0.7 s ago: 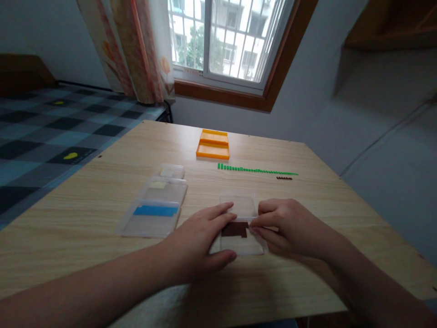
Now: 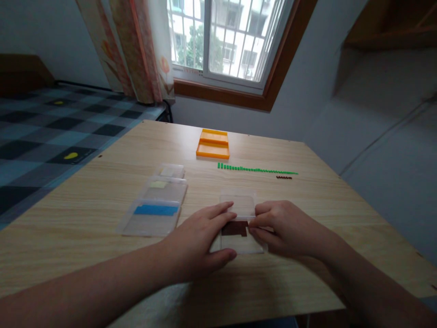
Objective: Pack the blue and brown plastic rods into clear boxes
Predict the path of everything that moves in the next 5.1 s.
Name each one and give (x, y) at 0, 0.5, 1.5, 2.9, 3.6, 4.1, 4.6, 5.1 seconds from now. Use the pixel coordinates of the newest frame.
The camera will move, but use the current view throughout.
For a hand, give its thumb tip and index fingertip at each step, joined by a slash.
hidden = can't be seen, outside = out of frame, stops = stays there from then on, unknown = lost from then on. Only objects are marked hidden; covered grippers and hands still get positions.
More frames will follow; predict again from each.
small brown rod: (277, 178) (277, 178) (276, 178) (257, 231) (250, 236) (250, 228) (249, 229) (248, 225)
right hand: (255, 230)/(262, 242) (275, 185)/(272, 189) (278, 178)/(276, 179) (263, 228)/(257, 236) (259, 233)/(253, 244) (257, 229)/(253, 236) (259, 232)/(260, 245) (258, 232)/(258, 243)

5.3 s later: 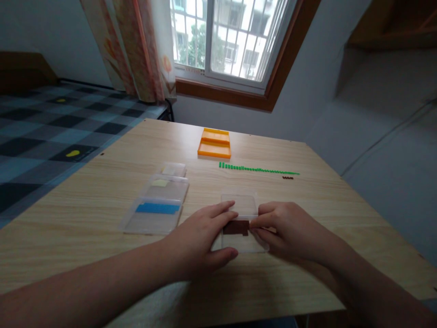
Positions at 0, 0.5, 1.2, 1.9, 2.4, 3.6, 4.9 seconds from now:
small brown rod: hidden hidden (268, 237) (260, 235) (250, 239) (250, 239) (252, 235)
right hand: (259, 231)/(259, 242) (257, 229)/(251, 238) (279, 238)/(274, 246) (267, 238)/(260, 244) (260, 238)/(254, 249) (263, 240)/(257, 252) (263, 237)/(263, 248)

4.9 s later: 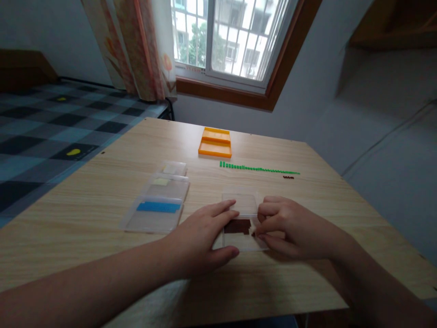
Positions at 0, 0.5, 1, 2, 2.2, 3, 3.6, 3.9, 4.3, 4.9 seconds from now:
small brown rod: (253, 234) (252, 227) (250, 224) (250, 226) (250, 226) (250, 226) (250, 226) (250, 226) (250, 226) hidden
small brown rod: (284, 177) (284, 177) (284, 177) (284, 177) (284, 177) (283, 177) (275, 181) (275, 181) (275, 181) (302, 165)
right hand: (264, 236)/(264, 247) (259, 232)/(271, 242) (259, 229)/(267, 242) (293, 173)/(288, 171) (287, 176)/(282, 174) (285, 177)/(281, 178) (281, 179)/(277, 178) (280, 178)/(276, 177) (276, 181)/(274, 182) (302, 166)/(300, 166)

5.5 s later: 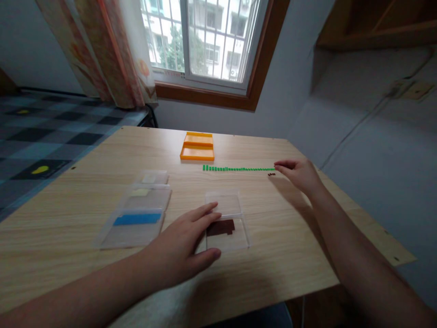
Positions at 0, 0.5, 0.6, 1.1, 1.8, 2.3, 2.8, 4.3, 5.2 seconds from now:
small brown rod: (275, 167) (256, 194) (246, 212) (235, 238) (238, 241) (236, 223) stops
right hand: (275, 167)/(273, 166) (258, 193)/(254, 195) (250, 210)/(246, 214) (245, 236)/(236, 248) (248, 244)/(247, 252) (244, 225)/(251, 233) (244, 226)/(250, 234) (270, 175)/(267, 176) (270, 176)/(268, 177)

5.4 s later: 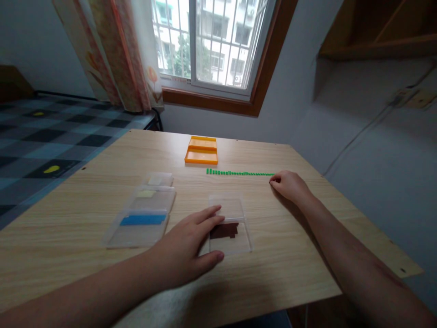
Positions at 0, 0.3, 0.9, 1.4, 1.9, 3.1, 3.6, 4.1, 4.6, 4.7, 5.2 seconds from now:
small brown rod: (270, 182) (265, 185) (238, 239) (240, 243) (240, 229) (241, 226) stops
right hand: (273, 182)/(270, 184) (269, 185)/(264, 188) (245, 240)/(247, 252) (252, 245)/(255, 256) (249, 231)/(253, 242) (251, 229)/(250, 240) (247, 231)/(251, 242) (247, 228)/(246, 237) (285, 173)/(282, 172) (284, 177)/(281, 175) (277, 179)/(278, 180)

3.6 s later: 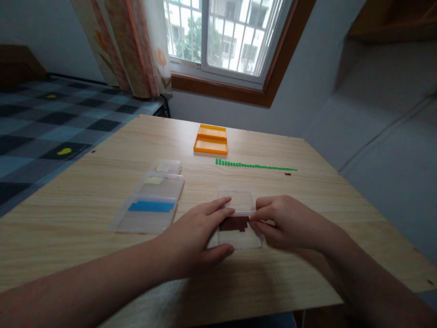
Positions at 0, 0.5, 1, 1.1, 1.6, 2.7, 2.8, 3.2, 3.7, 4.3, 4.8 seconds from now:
pair of small brown rods: (289, 174) (289, 174) (289, 174) (289, 174) (290, 172) (290, 177) (291, 176) (258, 223) (250, 227) (252, 233) (249, 227)
right hand: (257, 225)/(260, 236) (256, 222)/(255, 231) (298, 168)/(294, 166) (296, 172)/(292, 170) (288, 173)/(288, 174) (291, 177)/(291, 180) (291, 175)/(290, 179) (262, 223)/(257, 228) (258, 230)/(254, 236) (261, 233)/(258, 244) (259, 226)/(251, 233)

